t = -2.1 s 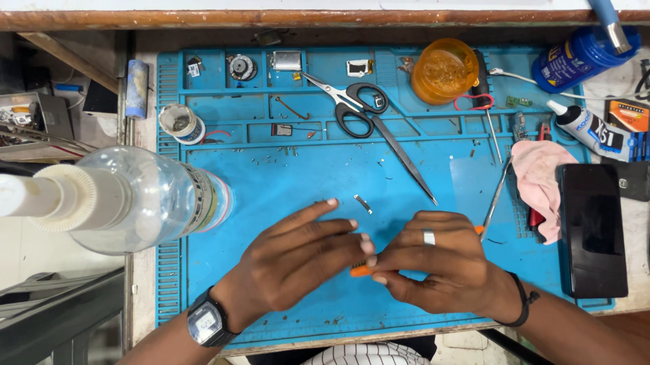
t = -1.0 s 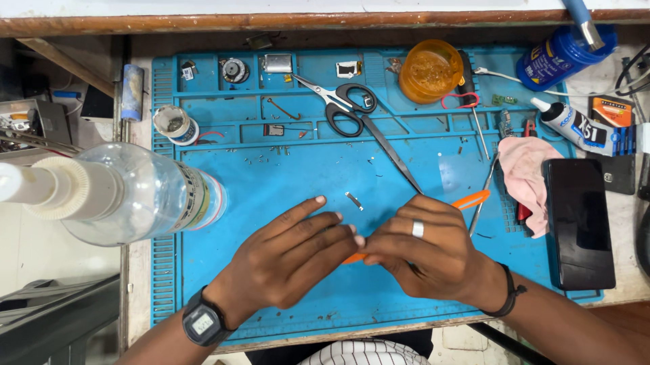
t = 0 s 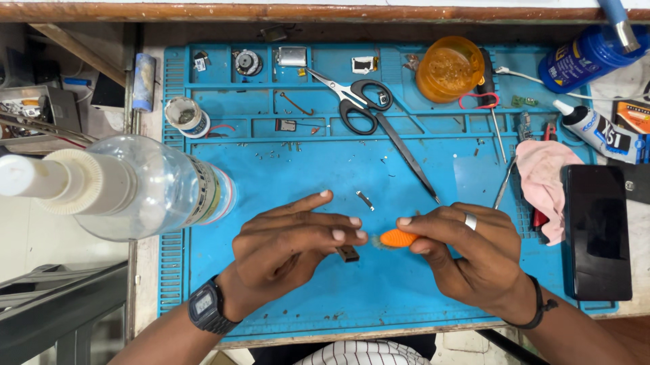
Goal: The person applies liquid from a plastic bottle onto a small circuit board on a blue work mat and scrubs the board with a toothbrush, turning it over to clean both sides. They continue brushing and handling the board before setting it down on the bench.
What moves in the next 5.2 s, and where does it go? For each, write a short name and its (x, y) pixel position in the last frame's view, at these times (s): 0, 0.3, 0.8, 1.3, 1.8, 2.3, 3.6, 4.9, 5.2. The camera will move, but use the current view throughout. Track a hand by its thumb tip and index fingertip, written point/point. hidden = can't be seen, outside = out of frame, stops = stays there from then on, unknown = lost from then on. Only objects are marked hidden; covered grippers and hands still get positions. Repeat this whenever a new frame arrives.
orange toothbrush: (399, 238) (396, 252) (372, 266) (370, 265) (362, 257) (364, 271) (392, 286) (395, 254) (374, 265)
small green USB circuit board: (346, 251) (353, 260) (371, 273) (371, 275) (371, 269) (347, 242) (356, 251) (364, 247) (371, 243)
left hand: (334, 239)/(342, 234) (341, 249)/(350, 243) (350, 250)/(373, 246) (351, 252)/(371, 252) (342, 250)/(367, 236) (343, 238)/(348, 221) (355, 250)/(345, 243) (353, 240)/(353, 236) (356, 245)/(364, 240)
right hand: (404, 240)/(407, 221) (399, 249)/(402, 230) (386, 261)/(377, 247) (390, 258)/(379, 247) (386, 255)/(376, 242) (378, 276)/(369, 258) (390, 283)/(389, 263) (391, 262)/(383, 230) (373, 276)/(367, 244)

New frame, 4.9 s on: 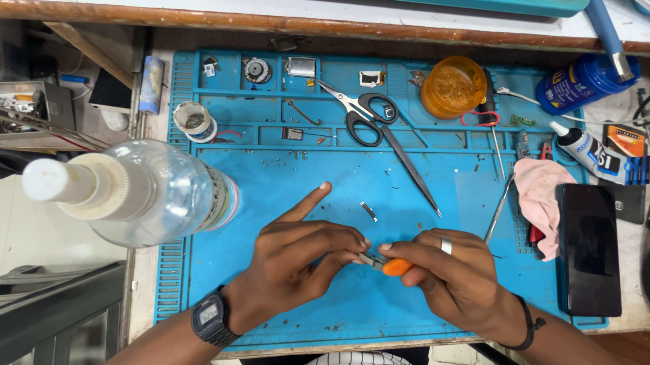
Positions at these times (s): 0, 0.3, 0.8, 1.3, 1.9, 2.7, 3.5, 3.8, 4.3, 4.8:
orange toothbrush: (397, 267) (377, 277) (413, 252) (433, 241) (421, 243) (418, 255) (430, 253) (428, 255) (421, 263) (407, 253)
small green USB circuit board: (367, 259) (374, 255) (386, 250) (401, 238) (395, 236) (392, 251) (384, 247) (382, 248) (387, 252) (394, 235)
left hand: (356, 251)/(356, 248) (358, 256)/(367, 252) (385, 253)/(383, 239) (395, 240)/(394, 227) (390, 237)/(392, 226) (386, 244)/(382, 239) (383, 236)/(380, 234) (382, 235)/(379, 233) (387, 239)/(381, 234) (374, 226)/(384, 224)
right hand: (393, 275)/(387, 243) (375, 288)/(371, 256) (405, 263)/(418, 229) (434, 248)/(445, 225) (420, 254)/(422, 228) (421, 265)/(415, 241) (432, 269)/(430, 233) (428, 272)/(425, 234) (424, 280)/(419, 244) (403, 258)/(415, 239)

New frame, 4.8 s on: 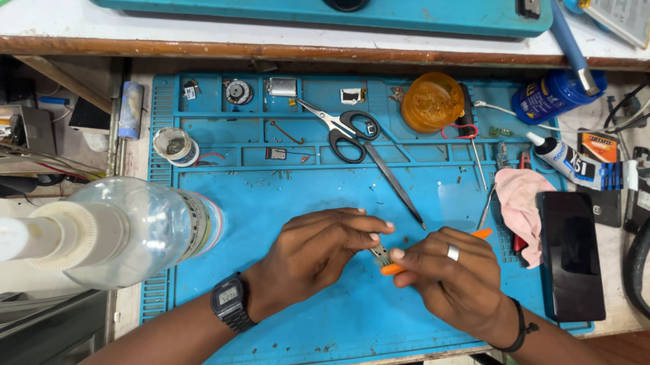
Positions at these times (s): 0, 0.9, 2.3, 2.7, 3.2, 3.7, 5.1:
orange toothbrush: (393, 269) (394, 262) (422, 283) (423, 289) (439, 269) (442, 279) (478, 294)
small green USB circuit board: (379, 251) (370, 252) (380, 265) (393, 272) (395, 258) (385, 266) (415, 270)
left hand: (360, 243)/(369, 242) (360, 242)/(369, 243) (378, 261)/(373, 257) (382, 271)/(382, 258) (382, 277)/(377, 255) (376, 293)/(369, 254) (401, 315)/(392, 281)
right hand: (389, 274)/(399, 255) (395, 273)/(395, 248) (389, 280)/(409, 256) (391, 276)/(407, 259) (401, 263)/(414, 244) (399, 276)/(408, 249) (423, 275)/(444, 255)

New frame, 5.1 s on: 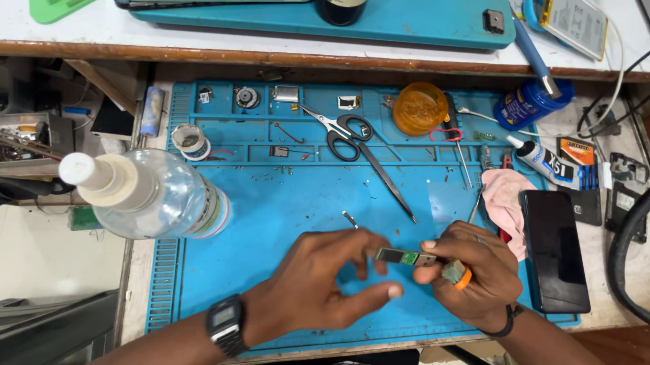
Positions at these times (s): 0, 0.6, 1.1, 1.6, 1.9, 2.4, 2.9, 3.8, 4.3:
orange toothbrush: (462, 278) (420, 256) (434, 247) (461, 253) (498, 245) (436, 228) (438, 236) (441, 230) (420, 238)
small green USB circuit board: (405, 258) (386, 256) (390, 247) (405, 252) (407, 236) (404, 231) (405, 241) (396, 218) (401, 225)
left hand: (391, 296)/(383, 266) (387, 273)/(374, 262) (399, 260)/(395, 245) (418, 259)/(414, 251) (405, 245)/(401, 244) (405, 239)/(401, 236) (411, 251)/(406, 241) (396, 230)/(393, 224) (400, 239)/(396, 232)
right hand: (413, 262)/(430, 242) (393, 261)/(401, 226) (412, 248)/(415, 235) (422, 250)/(436, 244) (450, 236)/(461, 214) (441, 233)/(441, 209) (441, 241)/(424, 221) (453, 234)/(448, 218) (423, 241)/(427, 221)

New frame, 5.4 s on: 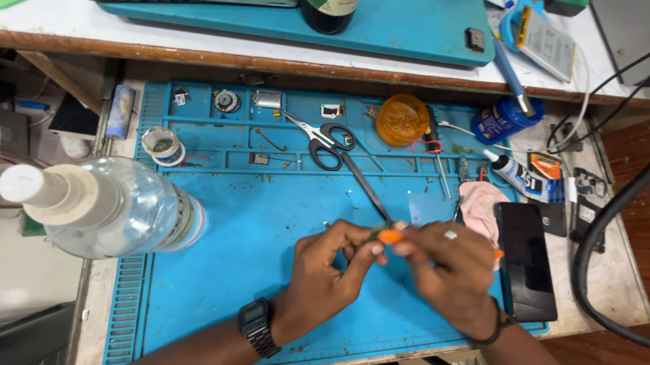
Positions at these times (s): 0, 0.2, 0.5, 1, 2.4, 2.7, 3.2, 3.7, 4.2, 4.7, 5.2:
orange toothbrush: (390, 236) (398, 229) (394, 217) (405, 210) (413, 227) (431, 227) (429, 246) (432, 237) (434, 239) (410, 242) (395, 250)
small green USB circuit board: (375, 233) (378, 237) (374, 226) (364, 214) (376, 237) (373, 243) (383, 251) (388, 236) (388, 236) (387, 230) (398, 233)
left hand: (376, 247)/(372, 242) (380, 248)/(375, 241) (374, 236)/(368, 232) (359, 225)/(361, 226) (379, 253)/(373, 237) (380, 257)/(373, 235) (387, 264)/(384, 232) (368, 240)/(384, 223) (365, 239)/(384, 227) (366, 239)/(377, 227) (373, 247)/(380, 237)
right hand: (399, 242)/(400, 235) (398, 236)/(405, 225) (401, 222)/(403, 211) (412, 215)/(412, 200) (409, 248)/(406, 218) (411, 240)/(413, 224) (407, 251)/(414, 237) (411, 244)/(417, 226) (411, 244)/(419, 227) (418, 246)/(416, 211) (396, 256)/(394, 223)

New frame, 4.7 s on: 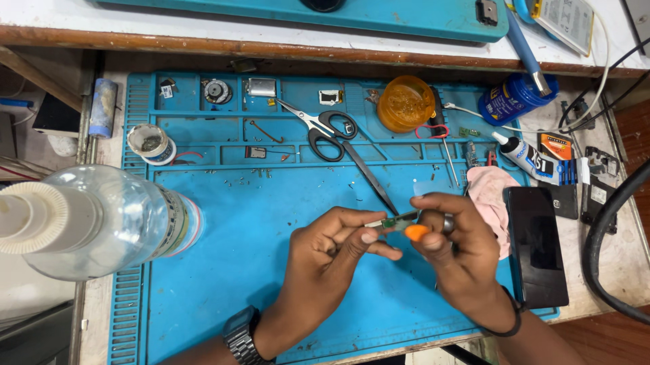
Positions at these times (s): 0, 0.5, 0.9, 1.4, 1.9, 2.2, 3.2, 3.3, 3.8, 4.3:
orange toothbrush: (416, 232) (401, 240) (408, 260) (415, 253) (414, 238) (408, 245) (412, 246) (419, 241) (418, 241) (476, 255)
small green USB circuit board: (392, 221) (404, 223) (410, 248) (415, 232) (413, 217) (425, 236) (427, 236) (431, 235) (427, 227) (423, 237)
left hand: (371, 232)/(382, 218) (378, 239)/(385, 228) (383, 255)/(391, 245) (385, 251)/(389, 239) (393, 250)/(397, 237) (399, 263)/(394, 255) (403, 265)/(397, 257) (399, 257)/(397, 249) (400, 264)/(392, 255) (398, 250)/(395, 238)
right hand: (425, 237)/(422, 199) (402, 247)/(399, 212) (410, 264)/(410, 239) (434, 257)/(409, 219) (421, 249)/(426, 202) (424, 257)/(430, 191) (417, 256)/(436, 200) (426, 253)/(441, 197) (437, 249)/(434, 202) (432, 246)/(448, 221)

